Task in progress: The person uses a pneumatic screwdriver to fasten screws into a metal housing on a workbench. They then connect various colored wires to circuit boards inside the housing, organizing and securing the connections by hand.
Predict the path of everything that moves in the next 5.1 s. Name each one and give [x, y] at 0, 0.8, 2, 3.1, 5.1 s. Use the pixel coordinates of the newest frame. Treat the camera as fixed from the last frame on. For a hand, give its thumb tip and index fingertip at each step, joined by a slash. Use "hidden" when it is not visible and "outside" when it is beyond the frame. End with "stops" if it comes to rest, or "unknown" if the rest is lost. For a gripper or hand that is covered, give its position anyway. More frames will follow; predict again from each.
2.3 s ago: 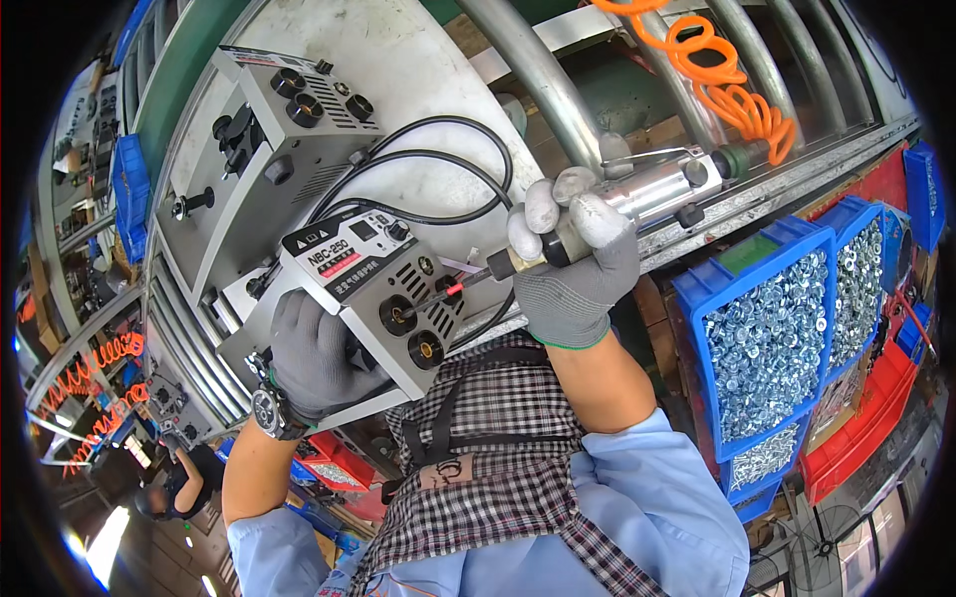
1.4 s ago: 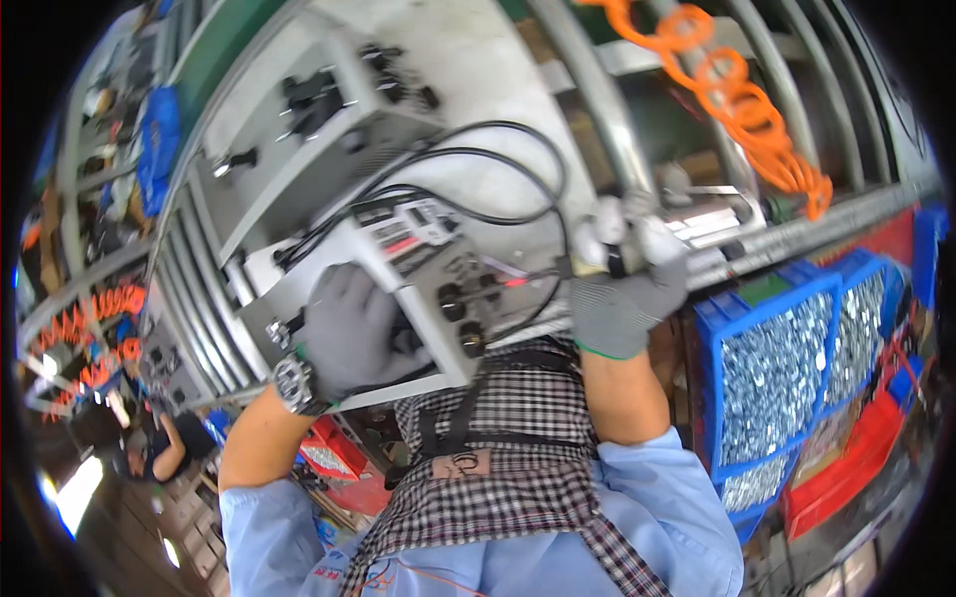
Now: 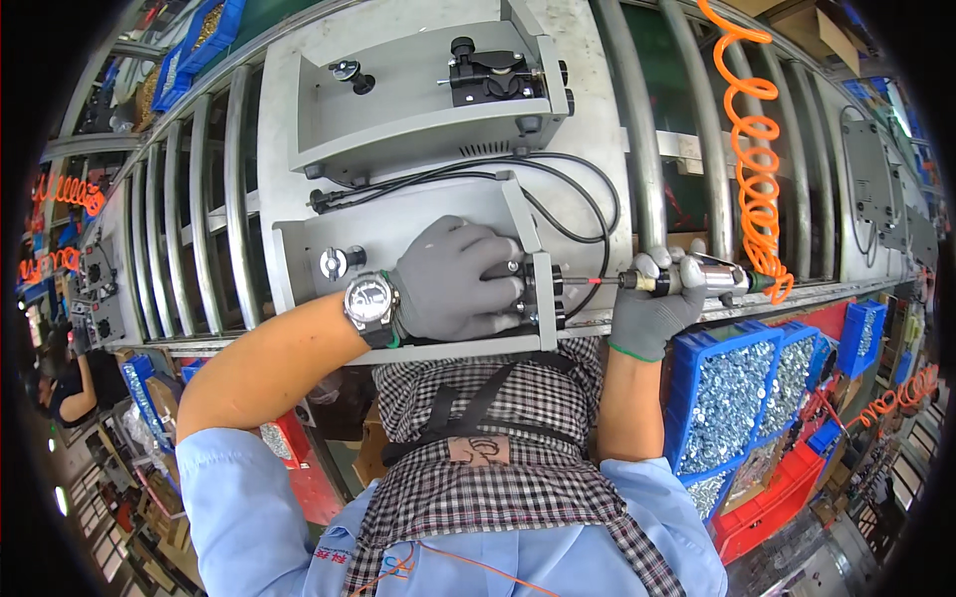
silver pneumatic screwdriver: [699, 278] [707, 442] [648, 428] [585, 391] [744, 91]
left hand: [502, 319]/[507, 288] [476, 307]/[489, 209] [476, 325]/[486, 223] [479, 310]/[487, 225] [475, 153]/[500, 69]
right hand: [692, 265]/[697, 247] [643, 387]/[675, 354] [551, 383]/[645, 335] [484, 341]/[529, 288] [650, 95]/[692, 49]

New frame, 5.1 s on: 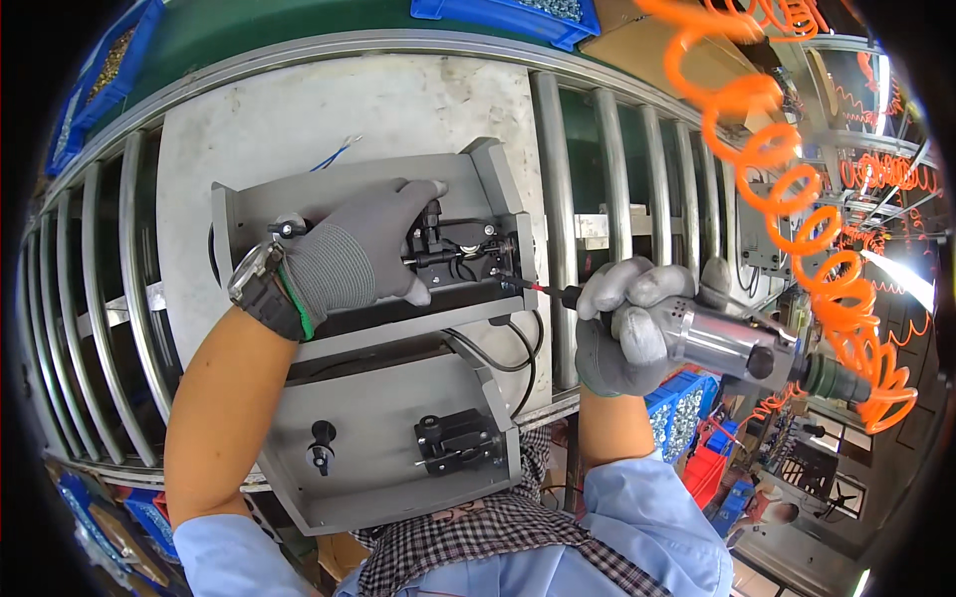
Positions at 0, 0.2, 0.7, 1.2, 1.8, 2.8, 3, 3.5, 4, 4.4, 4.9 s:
silver pneumatic screwdriver: [705, 337] [693, 339] [704, 345] [700, 354] [704, 344] [678, 265] [657, 270] [647, 291] [656, 305] [651, 312] [631, 229]
right hand: [627, 324]/[671, 271] [604, 341]/[656, 272] [634, 332]/[683, 282] [624, 337]/[641, 300] [604, 321]/[695, 269] [599, 272]/[668, 176] [559, 271]/[583, 206] [550, 283]/[566, 230] [558, 295]/[568, 242] [542, 310]/[569, 253] [472, 241]/[570, 140]

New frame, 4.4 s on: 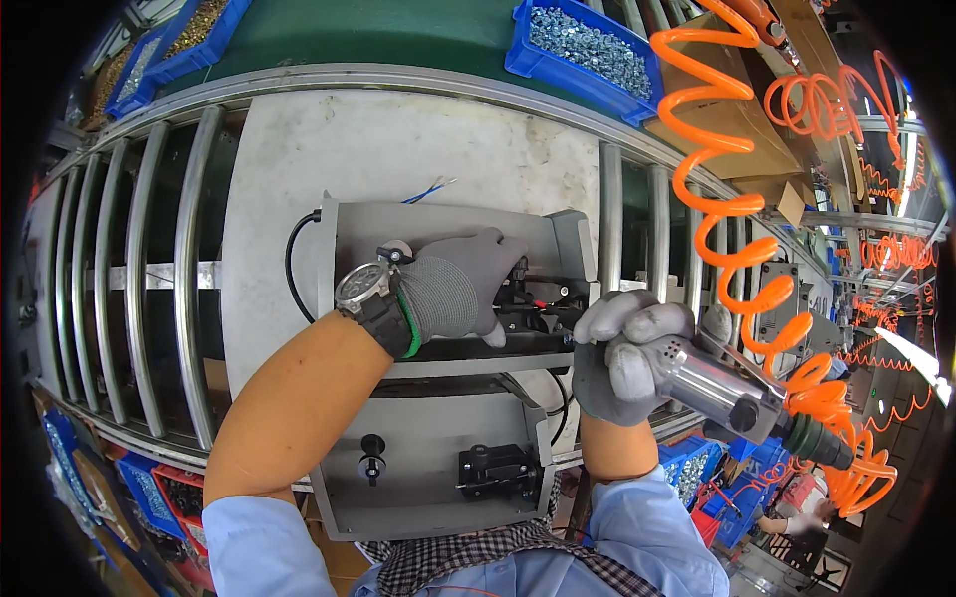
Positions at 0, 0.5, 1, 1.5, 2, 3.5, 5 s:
silver pneumatic screwdriver: [695, 379] [691, 315] [648, 254] [588, 362] [578, 363] hidden hidden
right hand: [615, 369]/[639, 326] [569, 305]/[662, 242] [541, 268]/[613, 181] [569, 384]/[585, 375] [570, 381]/[593, 358] [479, 483]/[470, 470] [460, 511]/[450, 520]

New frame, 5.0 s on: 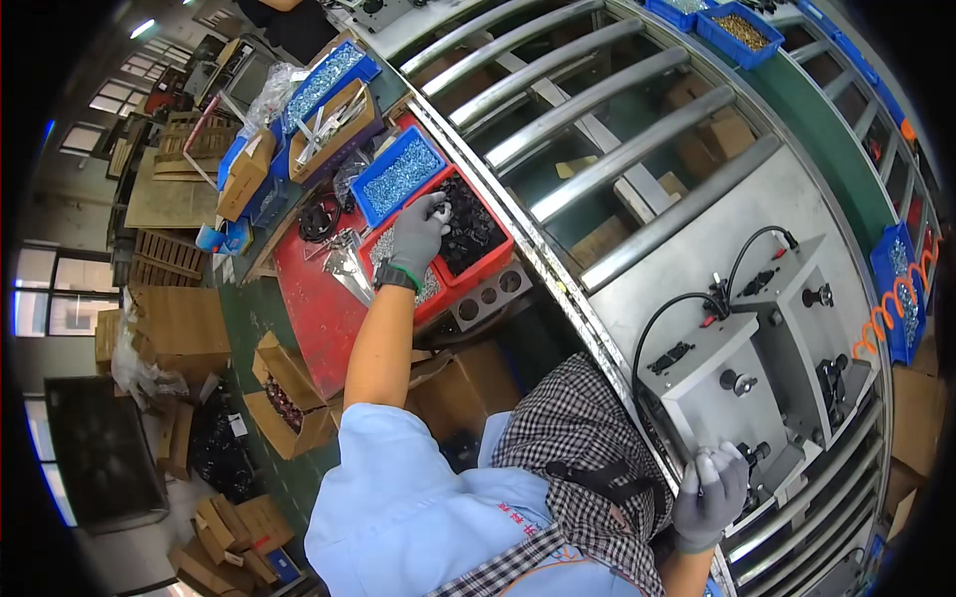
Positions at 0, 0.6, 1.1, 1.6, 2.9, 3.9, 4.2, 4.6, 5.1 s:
small black plastic part: hidden hidden hidden [738, 506] [719, 517] hidden hidden hidden hidden
left hand: [447, 207]/[446, 195] [436, 226]/[441, 203] [555, 233]/[571, 227] [754, 491]/[742, 498] [733, 496]/[717, 509] [702, 500]/[732, 495] [726, 496]/[755, 494] [803, 403]/[806, 385] [801, 399]/[795, 385]
right hand: [703, 462]/[707, 456] [707, 456]/[711, 449] [676, 470]/[702, 456] [723, 522]/[739, 521] [712, 526]/[727, 530] [706, 518]/[719, 511] [723, 516]/[730, 508] [816, 418]/[818, 421] [814, 419]/[816, 415]

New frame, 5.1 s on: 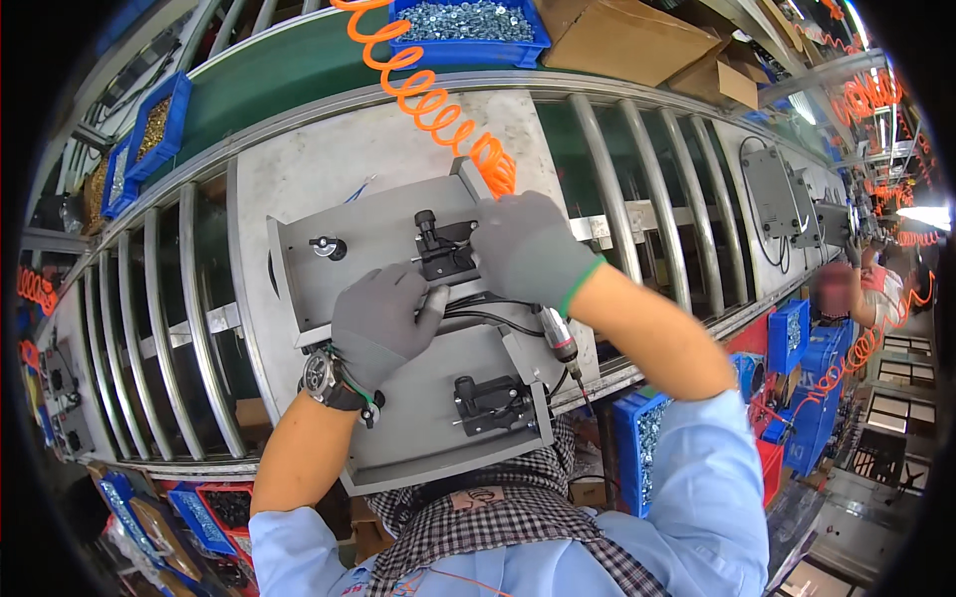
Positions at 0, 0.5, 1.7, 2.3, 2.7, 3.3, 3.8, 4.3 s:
silver pneumatic screwdriver: [556, 330] hidden [459, 436] [497, 379] [521, 372] [690, 444] [674, 505] [661, 489]
left hand: [441, 291]/[420, 296] [336, 302]/[329, 278] [251, 541]/[250, 527] [249, 539]/[250, 531] [246, 540]/[251, 530] [275, 480]/[282, 457] [433, 389]/[464, 386] [424, 385]/[458, 391]
right hand: [496, 249]/[498, 239] [555, 289]/[560, 263] [517, 316]/[520, 331] [539, 284]/[517, 280] [550, 291]/[543, 281] [703, 400]/[703, 355] [641, 523]/[663, 469] [614, 514]/[629, 456]

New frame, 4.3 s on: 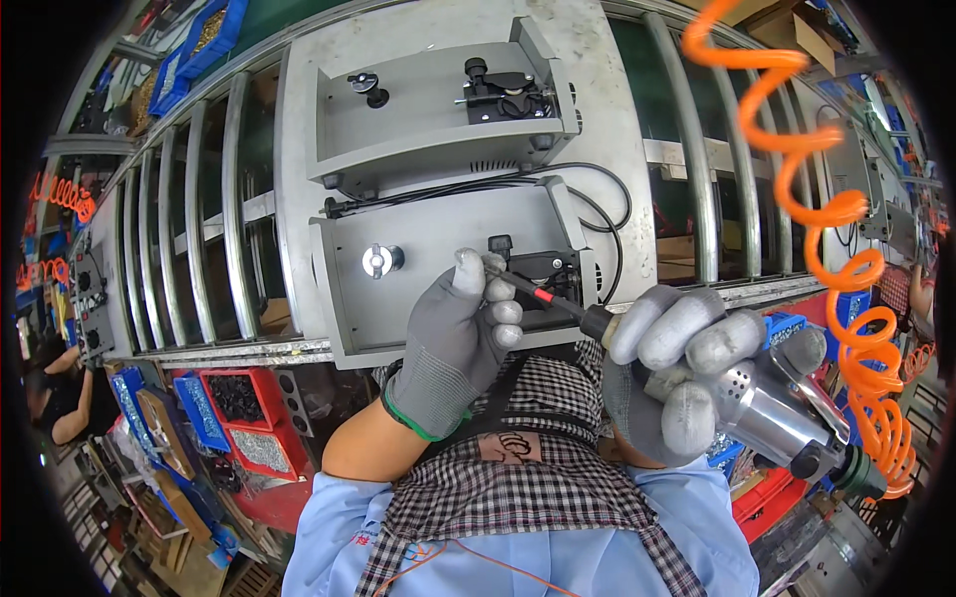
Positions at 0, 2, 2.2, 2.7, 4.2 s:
silver pneumatic screwdriver: [750, 400] [734, 400] [731, 377] [763, 364] [762, 371]
left hand: [453, 248]/[494, 268] [418, 304]/[434, 269] [419, 307]/[436, 272] [406, 277]/[452, 299] [416, 287]/[449, 254]
right hand: [679, 432]/[709, 345] [666, 371]/[791, 303] [639, 343]/[775, 271] [672, 345]/[792, 244] [692, 346]/[807, 259]

